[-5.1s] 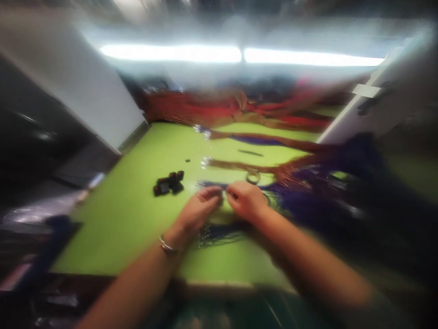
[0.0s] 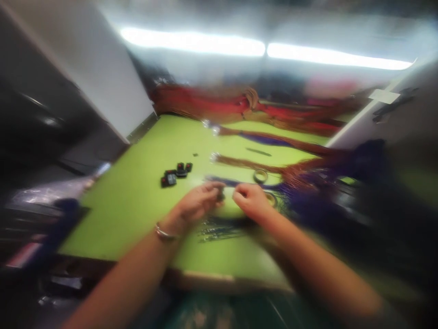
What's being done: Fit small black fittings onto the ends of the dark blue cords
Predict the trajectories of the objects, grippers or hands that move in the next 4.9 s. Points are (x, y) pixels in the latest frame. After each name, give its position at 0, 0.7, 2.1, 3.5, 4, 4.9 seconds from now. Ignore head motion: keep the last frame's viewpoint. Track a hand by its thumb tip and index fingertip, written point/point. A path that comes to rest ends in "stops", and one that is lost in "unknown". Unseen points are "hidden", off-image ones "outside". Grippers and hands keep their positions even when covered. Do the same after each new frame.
dark blue cord with metal tip: hidden hidden (227, 183) (270, 196) (272, 199) (274, 197)
left hand: (221, 191)/(225, 186) (224, 197)/(226, 190) (220, 224)/(227, 220) (223, 194)/(224, 186) stops
right hand: (237, 195)/(235, 201) (235, 197)/(237, 203) (231, 181)/(231, 182) (233, 190)/(232, 196) (233, 194)/(234, 202) (234, 190)/(233, 194)

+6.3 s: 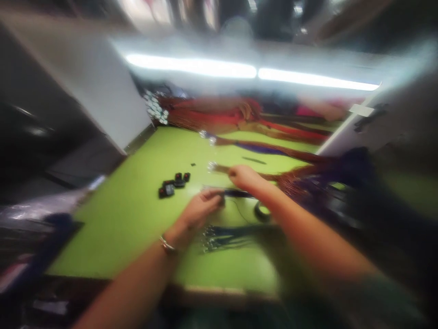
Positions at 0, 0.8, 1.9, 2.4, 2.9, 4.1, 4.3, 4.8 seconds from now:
small black fitting: (222, 200) (221, 200) (225, 200) (228, 202) (228, 202) (283, 179) (314, 178) hidden
brown cord with metal tip: (229, 172) (254, 147) (231, 194) (232, 196) (231, 197) hidden hidden hidden
left hand: (222, 197)/(224, 193) (222, 199)/(223, 193) (225, 201)/(227, 194) (229, 202)/(232, 196) (229, 202)/(230, 195) (247, 192)/(245, 187) (247, 184)/(246, 186) (238, 168)/(243, 166)
right hand: (233, 178)/(230, 181) (259, 146)/(256, 148) (236, 199)/(234, 204) (235, 199)/(236, 206) (235, 200)/(232, 205) (290, 179)/(285, 184) (324, 175)/(313, 177) (356, 211)/(348, 213)

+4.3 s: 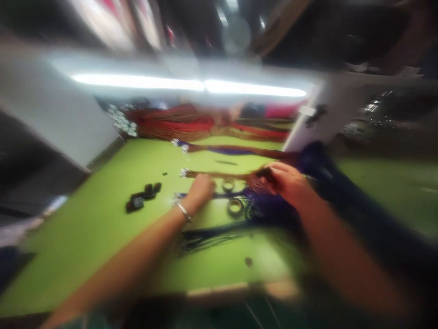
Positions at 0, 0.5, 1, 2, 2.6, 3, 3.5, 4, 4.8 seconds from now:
small black fitting: (149, 195) (149, 195) hidden hidden (187, 205) (189, 209) (184, 209) (187, 210) (186, 213)
dark blue cord with metal tip: hidden hidden hidden (182, 217) (193, 206) (195, 204) (194, 202) (194, 206) (192, 208)
left hand: (218, 186)/(217, 189) (210, 172)/(215, 170) (179, 180)/(182, 175) (153, 193)/(158, 189) (186, 205)/(189, 197) (188, 211)/(193, 205) (185, 208)/(190, 198) (188, 210)/(191, 201) (189, 209)/(190, 208)
right hand: (269, 169)/(264, 172) (306, 197)/(302, 200) (226, 224)/(220, 221) (187, 218)/(183, 225) (196, 206)/(195, 211) (198, 203)/(198, 207) (198, 206)/(197, 209) (199, 210)/(202, 214) (199, 211)/(202, 217)

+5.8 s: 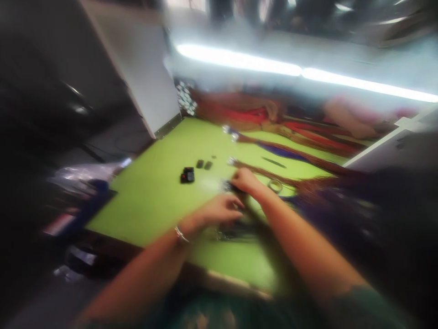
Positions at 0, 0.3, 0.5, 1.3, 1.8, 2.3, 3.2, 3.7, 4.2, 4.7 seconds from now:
brown cord with metal tip: hidden hidden hidden hidden hidden hidden (261, 170) (265, 163) (244, 185) (247, 191)
left hand: (242, 215)/(244, 211) (242, 213)/(244, 208) (242, 213)/(244, 207) (242, 194)/(243, 187) (243, 196)/(242, 188) (246, 198)/(246, 191) (243, 194)/(242, 190) (243, 194)/(241, 189) (240, 193)/(241, 186) (243, 193)/(244, 186)
right hand: (234, 182)/(234, 187) (238, 178)/(237, 182) (241, 181)/(239, 186) (248, 193)/(246, 198) (249, 196)/(246, 202) (248, 197)/(247, 203) (263, 173)/(263, 174) (268, 168)/(264, 169) (247, 187)/(243, 190) (250, 193)/(247, 198)

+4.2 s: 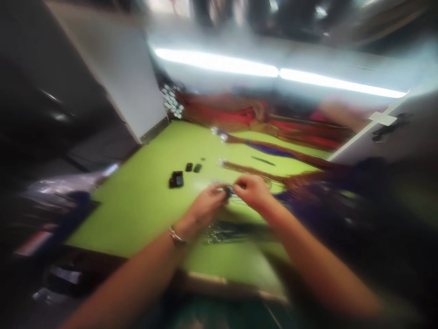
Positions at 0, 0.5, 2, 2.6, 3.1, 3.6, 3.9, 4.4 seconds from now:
small black fitting: (227, 193) (231, 192) (235, 198) hidden hidden hidden hidden hidden
small black fitting: (178, 179) (178, 179) (178, 179) (178, 179) (178, 179) (178, 179) (177, 177) (192, 186)
left hand: (229, 193)/(230, 186) (232, 194)/(233, 186) (237, 201)/(238, 195) (224, 187)/(230, 186) (187, 171)/(191, 169) (158, 176)/(157, 178) (185, 181)/(180, 179) (192, 181)/(193, 177)
right hand: (236, 187)/(233, 190) (239, 193)/(237, 198) (239, 200)/(238, 205) (357, 181)/(355, 185) (265, 227)/(262, 227) (230, 228)/(228, 232) (229, 227)/(229, 232) (231, 219)/(229, 223)

